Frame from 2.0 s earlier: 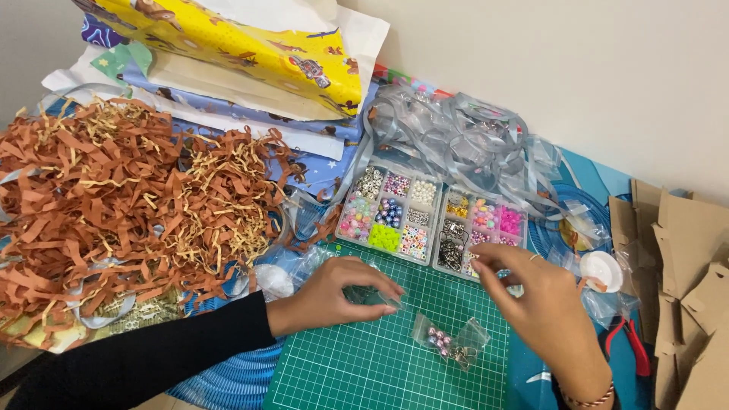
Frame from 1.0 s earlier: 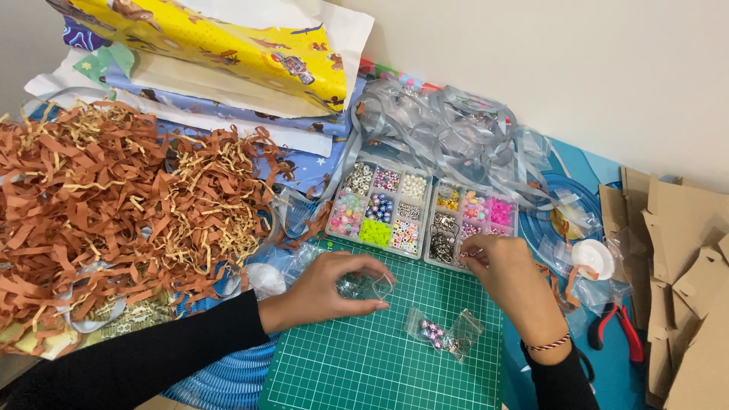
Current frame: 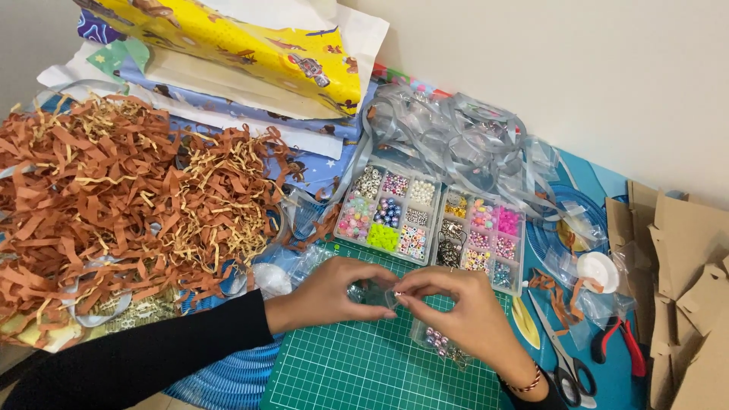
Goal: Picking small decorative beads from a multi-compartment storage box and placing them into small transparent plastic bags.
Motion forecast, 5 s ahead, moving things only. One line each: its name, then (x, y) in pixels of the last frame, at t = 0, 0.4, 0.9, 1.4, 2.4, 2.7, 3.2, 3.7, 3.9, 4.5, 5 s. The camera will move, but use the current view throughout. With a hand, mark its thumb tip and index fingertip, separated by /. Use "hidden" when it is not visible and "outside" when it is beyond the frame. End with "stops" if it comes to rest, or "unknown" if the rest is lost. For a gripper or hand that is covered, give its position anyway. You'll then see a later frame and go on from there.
right hand: (399, 301)/(393, 287) (401, 300)/(396, 286) (488, 267)/(482, 261) (476, 267)/(471, 257) (411, 294)/(403, 286) (405, 294)/(395, 289) (428, 287)/(416, 278) (484, 272)/(478, 261) (476, 266)/(474, 258) (481, 267)/(479, 258) (398, 296)/(391, 286)

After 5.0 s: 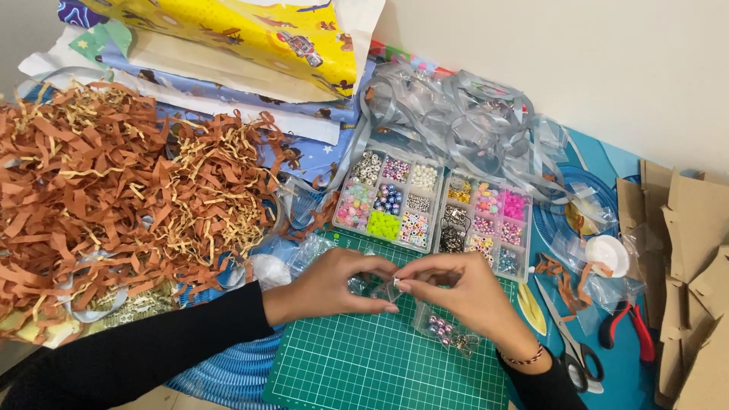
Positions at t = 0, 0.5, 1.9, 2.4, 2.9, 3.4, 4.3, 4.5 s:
right hand: (399, 286)/(392, 276) (404, 290)/(393, 278) (474, 261)/(478, 241) (478, 249)/(485, 262) (483, 248)/(477, 240) (402, 282)/(398, 271) (401, 296)/(393, 275) (464, 255)/(456, 236)

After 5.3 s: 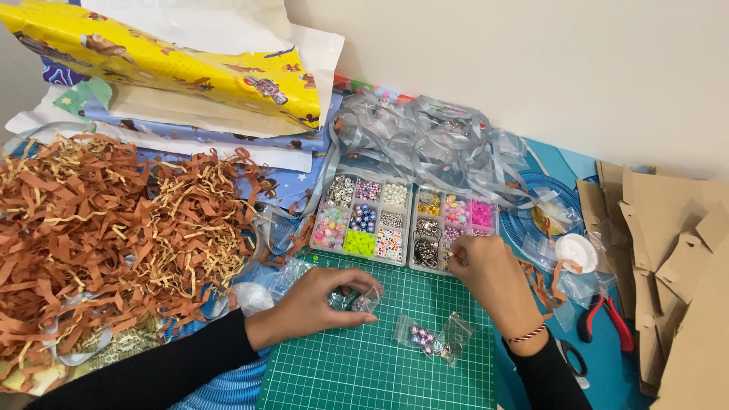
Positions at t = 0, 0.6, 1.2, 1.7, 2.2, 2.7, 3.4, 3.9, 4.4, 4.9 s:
small transparent plastic bag: (357, 300) (354, 301) (354, 301) (352, 296) (351, 280) stops
small yellow bead: hidden (401, 274) (377, 291) hidden hidden hidden hidden hidden hidden hidden
small white patterned bead: hidden hidden hidden hidden hidden hidden hidden (385, 235) (364, 275) (366, 275)
left hand: (373, 322)/(381, 291) (372, 323)/(381, 291) (372, 324)/(381, 288) (372, 318)/(379, 286) (353, 282)/(365, 263) (369, 300)/(373, 263) (366, 294)/(366, 262) (366, 295)/(366, 264) stops
right hand: (460, 258)/(469, 269) (401, 285)/(396, 277) (378, 298)/(371, 289) (389, 277)/(379, 261) (359, 301)/(355, 291) (378, 283)/(370, 272) (380, 252)/(378, 246) (386, 245)/(384, 230) (375, 285)/(362, 268) (377, 285)/(365, 267)

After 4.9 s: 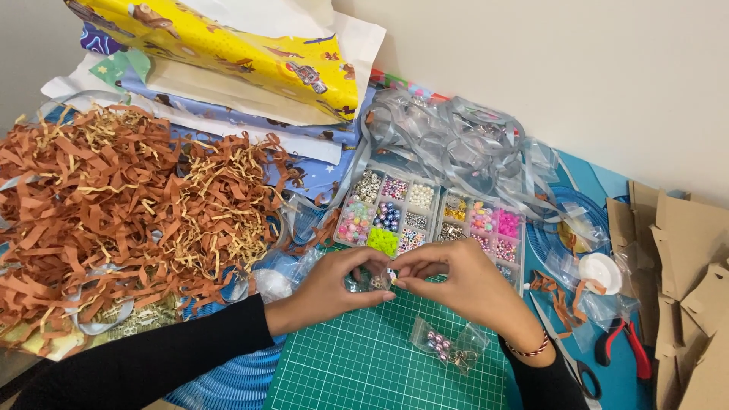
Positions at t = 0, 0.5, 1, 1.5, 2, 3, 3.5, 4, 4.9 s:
small transparent plastic bag: (374, 279) (375, 279) (373, 273) (375, 280) (376, 279) (363, 275) (359, 274) (363, 275) (369, 276)
left hand: (388, 299)/(391, 262) (389, 298)/(390, 263) (388, 287)/(392, 263) (391, 296)/(394, 267) (390, 296)/(396, 268) (366, 255)/(372, 245) (366, 256)/(371, 245) (372, 260)/(374, 249) (382, 283)/(381, 256)
right hand: (402, 286)/(391, 266) (397, 275)/(385, 256) (423, 276)/(433, 296) (396, 279)/(389, 271) (414, 266)/(406, 260) (388, 259)/(383, 257) (390, 263)/(384, 261) (393, 269)/(393, 269) (412, 255)/(404, 246)

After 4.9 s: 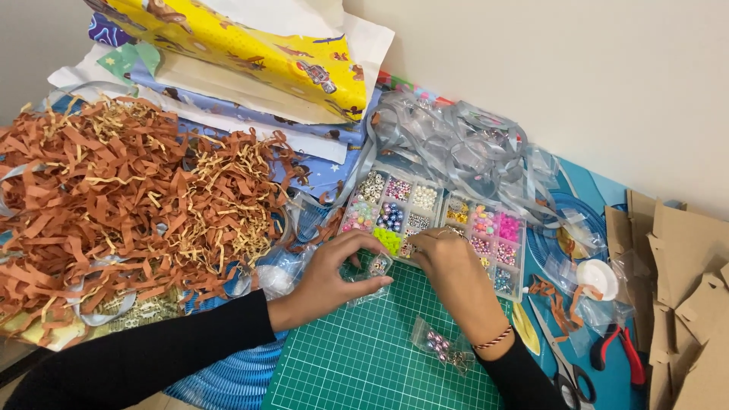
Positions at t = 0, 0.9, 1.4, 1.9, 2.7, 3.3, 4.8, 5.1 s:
right hand: (415, 256)/(407, 247) (416, 258)/(412, 257) (404, 270)/(389, 263) (410, 259)/(402, 247) (408, 253)/(404, 244) (395, 272)/(387, 256) (409, 256)/(403, 250) (413, 252)/(409, 243)

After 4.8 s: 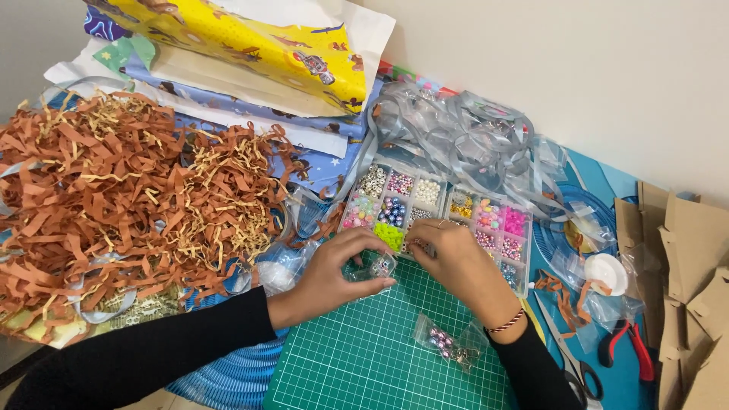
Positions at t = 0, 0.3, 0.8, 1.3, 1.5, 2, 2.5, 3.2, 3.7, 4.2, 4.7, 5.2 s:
small transparent plastic bag: (376, 269) (375, 269) (373, 269) (374, 269) (373, 269) (374, 270) (371, 272) (380, 275) (377, 267) (382, 268) (390, 286) (390, 299)
small white patterned bead: hidden (411, 240) (386, 263) hidden hidden hidden hidden hidden hidden hidden hidden hidden
left hand: (389, 283)/(391, 253) (388, 282)/(391, 253) (389, 283)/(391, 255) (390, 282)/(392, 254) (391, 282)/(391, 254) (391, 284)/(392, 253) (378, 259)/(389, 232) (379, 264)/(380, 219) (385, 277)/(375, 234) (384, 272)/(386, 267) (388, 269)/(394, 270) (388, 277)/(387, 285)
right hand: (411, 250)/(405, 244) (414, 247)/(410, 238) (398, 272)/(389, 263) (392, 275)/(384, 266) (395, 274)/(385, 264) (397, 272)/(388, 263) (434, 251)/(420, 219) (390, 263)/(393, 256) (394, 265)/(393, 257) (400, 260)/(396, 253) (400, 276)/(396, 277) (397, 278)/(389, 286)

